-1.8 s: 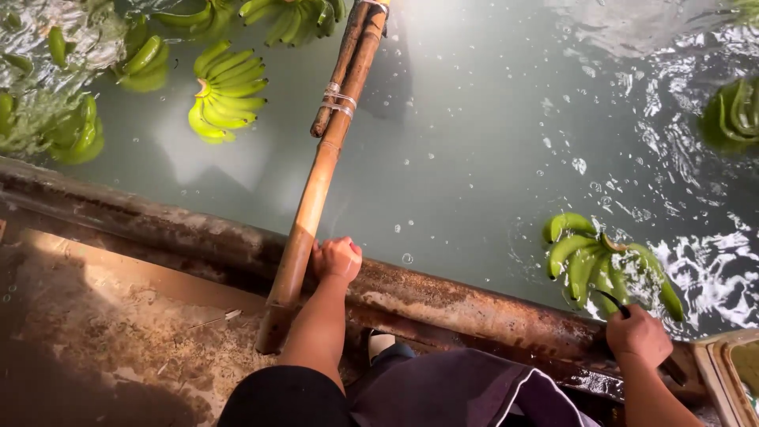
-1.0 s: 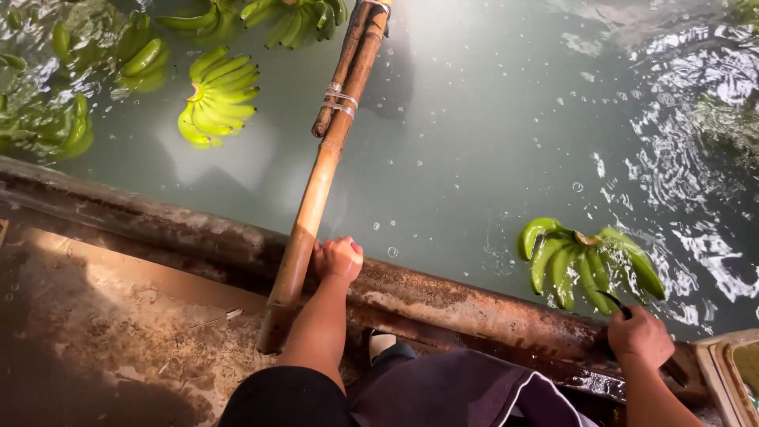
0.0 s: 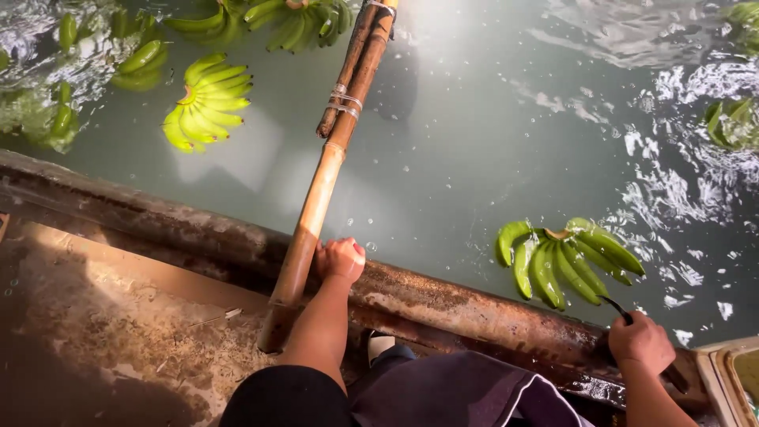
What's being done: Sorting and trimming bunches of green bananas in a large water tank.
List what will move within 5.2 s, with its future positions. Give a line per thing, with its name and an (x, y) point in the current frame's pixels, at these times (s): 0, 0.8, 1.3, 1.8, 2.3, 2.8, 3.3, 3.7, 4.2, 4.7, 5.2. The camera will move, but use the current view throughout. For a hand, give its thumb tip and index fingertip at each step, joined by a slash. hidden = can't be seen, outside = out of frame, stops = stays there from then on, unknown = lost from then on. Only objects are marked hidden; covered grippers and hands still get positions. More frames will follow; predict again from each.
green banana bunch: (565, 260) (565, 260) (565, 260) (565, 260) (565, 260) (531, 174) (500, 188) (488, 168) (485, 151) (473, 157) (481, 168)
curved black knife: (640, 338) (639, 337) (638, 339) (639, 344) (635, 351) (638, 349) (637, 351) (654, 353) (650, 353) (646, 356) (642, 357)
left hand: (355, 244)/(353, 251) (356, 244)/(353, 250) (358, 245)/(355, 251) (360, 250)/(359, 254) (488, 289)/(491, 291) (475, 233)/(468, 248) (441, 245)/(447, 246) (424, 231)/(431, 235) (430, 214)/(443, 218) (434, 212)/(437, 217) (445, 229)/(438, 221)
right hand: (622, 320)/(627, 322) (623, 320)/(626, 322) (622, 321)/(627, 323) (622, 326)/(628, 326) (622, 331)/(624, 332) (623, 333)/(626, 333) (625, 335)/(626, 335) (641, 341)/(640, 340) (639, 346)/(637, 341) (634, 347)/(633, 344) (629, 343)/(629, 343)

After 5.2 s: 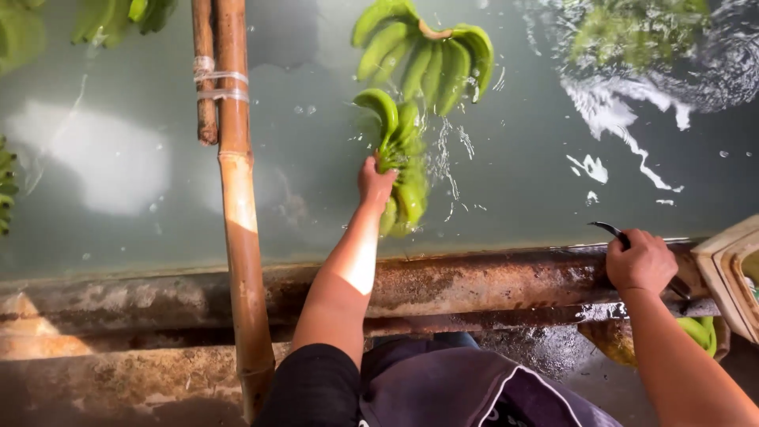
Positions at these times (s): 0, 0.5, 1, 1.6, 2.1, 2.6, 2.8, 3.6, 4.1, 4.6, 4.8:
green banana bunch: (397, 160) (362, 168) (303, 172) (104, 152) stops
green banana bunch: (425, 53) (425, 53) (425, 53) (425, 53) (383, 2) (381, 77) (382, 101) (380, 153) (368, 181) (377, 191) (379, 187)
curved black knife: (638, 253) (633, 248) (632, 245) (630, 249) (630, 251) (621, 249) (620, 249) (623, 245) (627, 245) stops
left hand: (396, 171)/(385, 162) (363, 190)/(371, 172) (315, 176)/(320, 170) (433, 78)/(417, 54) (393, 105)/(389, 82) (394, 130)/(368, 122) (398, 146)/(369, 134) (364, 169)/(357, 162) (353, 180)/(325, 176) (352, 175)/(325, 180) (347, 173)/(326, 183)
right hand: (623, 241)/(623, 240) (620, 237)/(619, 235) (617, 235)/(616, 234) (614, 236)/(616, 235) (615, 237)/(616, 236) (603, 237)/(606, 233) (601, 237)/(604, 232) (604, 231)/(609, 227) (607, 232)/(613, 227) stops

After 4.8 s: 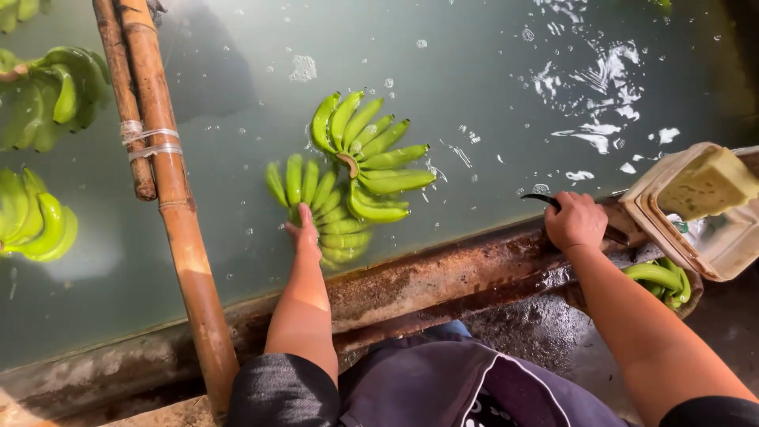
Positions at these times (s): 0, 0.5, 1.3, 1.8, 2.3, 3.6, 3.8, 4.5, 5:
green banana bunch: (318, 208) (318, 205) (327, 212) (323, 210) (313, 198) (272, 174) (262, 193) (202, 179) (202, 179)
green banana bunch: (370, 157) (370, 157) (370, 157) (370, 157) (370, 157) (370, 157) (370, 157) (370, 157) (351, 74)
left hand: (304, 205)/(287, 218) (281, 210)/(288, 219) (282, 230)/(299, 231) (278, 230)/(299, 220) (274, 224)/(292, 219) (244, 226)/(269, 187) (231, 237)/(245, 209) (373, 130)/(340, 130) (383, 158)/(362, 157)

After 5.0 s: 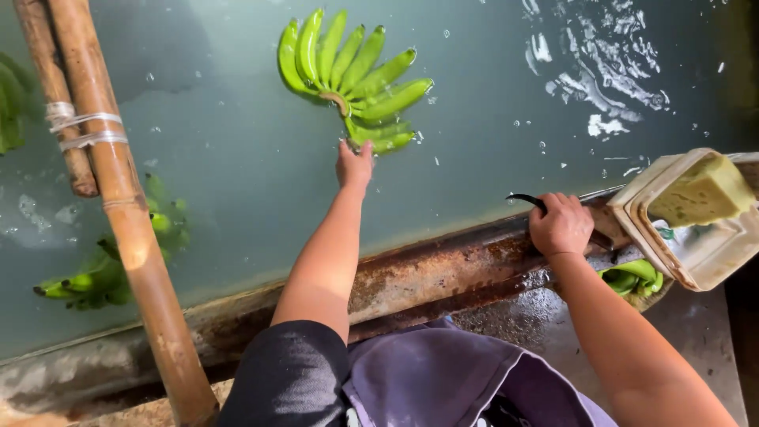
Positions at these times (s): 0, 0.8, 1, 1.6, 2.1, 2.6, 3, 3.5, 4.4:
green banana bunch: (352, 83) (437, 132) (432, 142) (398, 166) (338, 204) (281, 210) (262, 211) (228, 250) (294, 180)
curved black knife: (557, 216) (558, 223) (558, 222) (563, 220) (564, 219) (577, 212) (578, 212) (578, 217) (573, 213)
left hand: (368, 145)/(346, 142) (398, 180)/(396, 150) (396, 177)/(388, 158) (364, 178)/(351, 156) (331, 163)/(312, 172) (265, 177)/(286, 172) (263, 178)/(288, 158) (297, 144)/(298, 142) (325, 157)/(318, 159)
right hand: (539, 206)/(540, 202) (538, 213)/(540, 213) (538, 211)/(540, 210) (544, 211)/(546, 208) (546, 208)/(549, 206) (565, 205)/(563, 202) (567, 208)/(563, 202) (566, 209)/(565, 210) (558, 203)/(558, 206)

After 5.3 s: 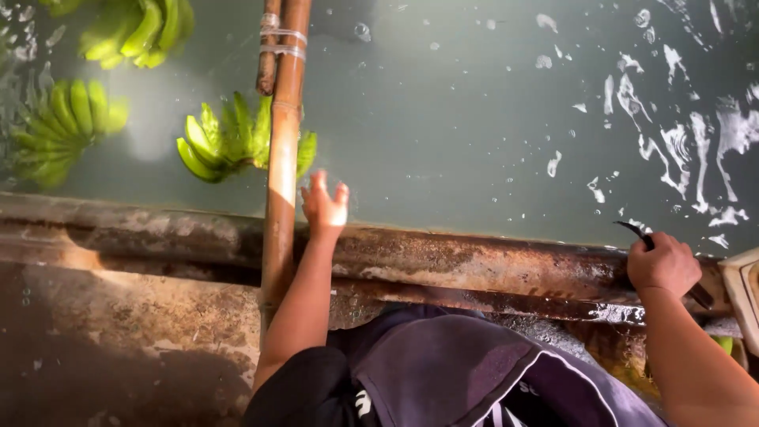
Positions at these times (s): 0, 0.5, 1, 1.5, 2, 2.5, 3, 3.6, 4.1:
curved black knife: (661, 256) (657, 252) (653, 249) (655, 243) (656, 237) (652, 238) (652, 234) stops
left hand: (343, 187)/(323, 170) (348, 213)/(348, 212) (344, 213)/(347, 216) (339, 210)/(340, 216) (336, 206)/(336, 212) (335, 206)/(337, 212) (336, 203)/(336, 210) (340, 204)/(340, 208) (340, 202)/(341, 206)
right hand: (648, 246)/(649, 248) (641, 240)/(646, 241) (638, 236)/(640, 235) (635, 230)/(643, 225) (638, 226)/(642, 223) (637, 227)/(639, 223) (634, 223)/(637, 224) (638, 222)/(643, 218) (640, 218)/(644, 215)

